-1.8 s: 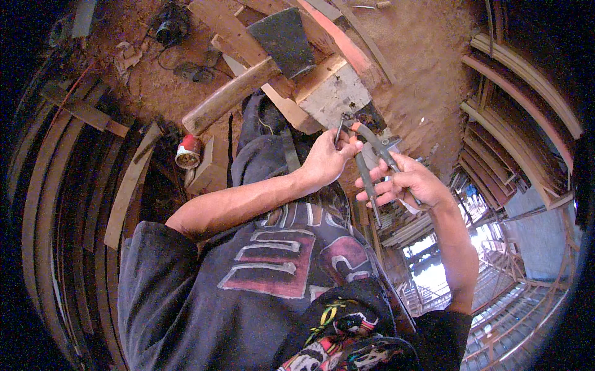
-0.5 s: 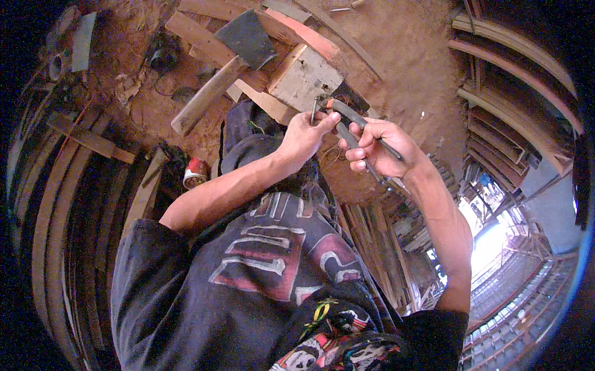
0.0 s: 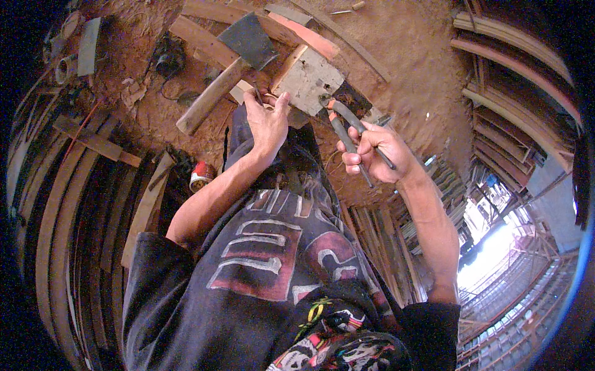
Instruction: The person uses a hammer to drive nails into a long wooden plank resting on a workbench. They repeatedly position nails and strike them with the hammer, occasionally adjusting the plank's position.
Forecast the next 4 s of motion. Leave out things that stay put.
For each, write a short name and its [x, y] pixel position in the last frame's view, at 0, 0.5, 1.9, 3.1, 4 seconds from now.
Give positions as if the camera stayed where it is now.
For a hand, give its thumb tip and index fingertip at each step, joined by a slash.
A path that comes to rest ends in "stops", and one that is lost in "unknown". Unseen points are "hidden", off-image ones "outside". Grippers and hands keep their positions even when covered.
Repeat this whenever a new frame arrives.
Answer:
pliers with grey and orange handles: [352, 132] [345, 141] [410, 166] [410, 174] [410, 174]
hammer with dark handle: hidden [374, 135] [374, 135] [337, 85] [354, 149]
long steel nail: [258, 95] [260, 94] [240, 70] [255, 72] [243, 72]
left hand: [285, 93]/[264, 90] [285, 96]/[267, 90] [264, 81]/[236, 68] [272, 85]/[250, 75] [257, 75]/[251, 64]
right hand: [360, 149]/[348, 129] [353, 180]/[354, 162] [398, 169]/[404, 170] [352, 119]/[357, 105] [355, 172]/[361, 162]

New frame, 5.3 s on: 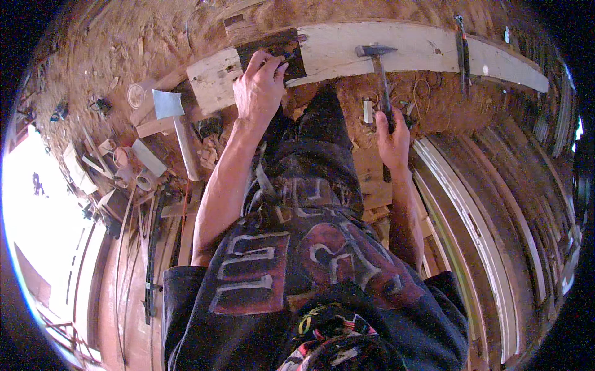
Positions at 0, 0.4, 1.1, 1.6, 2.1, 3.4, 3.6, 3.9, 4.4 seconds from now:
hammer with dark handle: [383, 89] [367, 75] [347, 75] [346, 79] [346, 79] [436, 153] [368, 94] [381, 112] [383, 110]
long steel nail: [286, 58] [290, 55] [230, 71] [255, 58] [264, 48] [306, 59] [305, 62] [245, 45] [292, 38]
left hand: [286, 66]/[278, 62] [285, 64]/[279, 58] [239, 85]/[236, 80] [255, 52]/[253, 51] [266, 48]/[264, 47] [290, 70]/[303, 57] [291, 72]/[303, 59] [259, 47]/[263, 41] [289, 45]/[292, 39]
right hand: [378, 114]/[387, 109] [358, 100]/[363, 104] [340, 104]/[354, 93] [340, 104]/[354, 93] [340, 103]/[356, 91] [369, 151]/[376, 134] [365, 130]/[369, 126] [375, 143]/[374, 129] [377, 137]/[369, 127]

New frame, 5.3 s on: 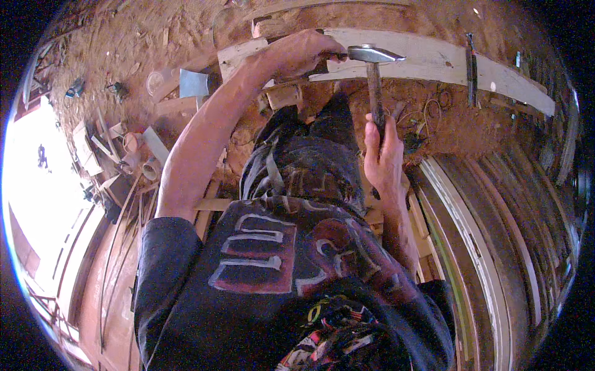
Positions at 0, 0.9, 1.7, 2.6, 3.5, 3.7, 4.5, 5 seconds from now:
pliers with grey and orange handles: [470, 68] [470, 68] [470, 60] [441, 65] [298, 51] [291, 34] [305, 56] [303, 43]
hammer with dark handle: [376, 97] [409, 100] [407, 64] stops
long steel nail: [340, 54] [343, 55] [241, 57] [228, 36] [235, 42] stops
left hand: [327, 55]/[343, 53] [337, 58]/[343, 55] [251, 50]/[242, 46] [231, 40]/[221, 36] [237, 43]/[230, 42] stops
right hand: [378, 127]/[380, 114] [397, 118]/[396, 115] [460, 76]/[468, 71] [458, 79]/[441, 77] [351, 94]/[321, 78] [354, 68]/[316, 58] [347, 98]/[325, 80] [355, 76]/[322, 67]

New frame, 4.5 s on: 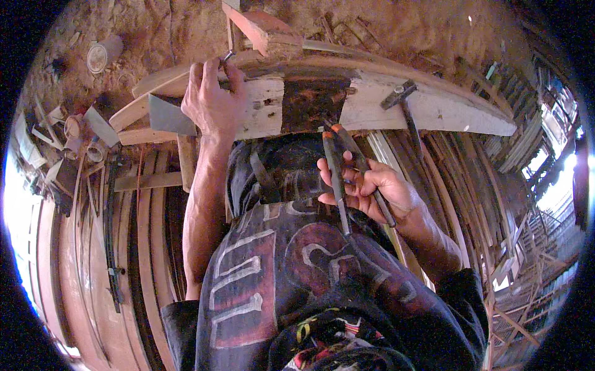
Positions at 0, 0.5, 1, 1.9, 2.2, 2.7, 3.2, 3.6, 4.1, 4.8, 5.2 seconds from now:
pliers with grey and orange handles: [347, 165] [354, 159] [360, 146] [363, 157] [363, 167] [358, 168] [361, 162] [350, 165] [356, 157] [364, 149] [364, 145]
right hand: [363, 193]/[342, 155] [377, 178]/[345, 146] [389, 153]/[348, 132] [379, 158]/[359, 139] [376, 163]/[358, 143] [379, 164]/[362, 152] [380, 161]/[343, 130] [371, 173]/[343, 136] [379, 161]/[335, 128] [378, 147]/[339, 123] [369, 137]/[328, 119]

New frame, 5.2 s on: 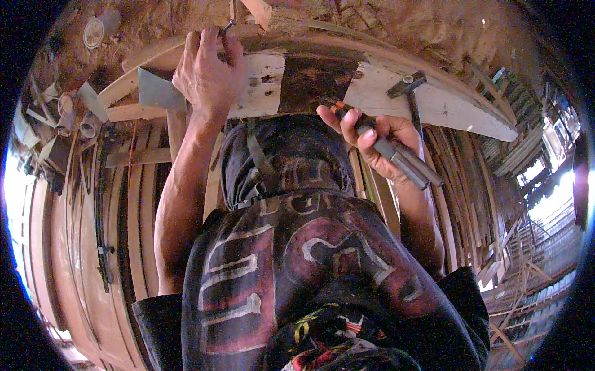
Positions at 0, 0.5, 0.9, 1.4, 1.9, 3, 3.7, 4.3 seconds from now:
pliers with grey and orange handles: [376, 138] [370, 151] [372, 159] [371, 155] [369, 154] [462, 119] [465, 123] [465, 123]
long steel nail: [226, 29] [227, 26] [223, 22] [229, 21] [228, 21] [212, 14] [206, 11] hidden
left hand: [230, 34]/[218, 30] [231, 32]/[218, 27] [227, 28]/[215, 21] [229, 29]/[219, 24] [226, 29]/[215, 28] [223, 20]/[200, 5] [219, 18]/[194, 8] [226, 18]/[209, 4]
right hand: [379, 129]/[335, 104] [361, 118]/[336, 112] [364, 125]/[345, 119] [367, 125]/[349, 119] [368, 136]/[341, 120] [457, 117]/[460, 104] [413, 115]/[425, 106] [421, 121]/[426, 103]

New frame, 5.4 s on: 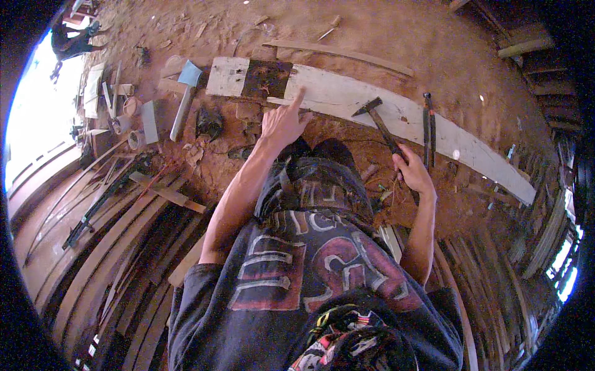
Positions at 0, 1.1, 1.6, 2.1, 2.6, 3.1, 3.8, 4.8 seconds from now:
hammer with dark handle: [389, 138] [308, 71] [302, 70] [309, 107] [320, 103] [359, 130] [378, 115] [352, 114]
long steel nail: hidden [255, 118] [244, 151] [236, 175] [230, 107] [285, 77] [294, 76] [295, 75]
left hand: [309, 116]/[300, 86] [260, 121]/[247, 108] [242, 170]/[240, 172] [236, 177]/[238, 176] [234, 112]/[235, 109] [287, 78]/[287, 73] [292, 79]/[293, 74] [295, 78]/[295, 76]
right hand: [392, 156]/[397, 145] [325, 82]/[329, 72] [321, 82]/[322, 71] [327, 121]/[329, 107] [337, 121]/[342, 110] [360, 151]/[361, 148] [375, 142]/[376, 138] [357, 143]/[354, 137]

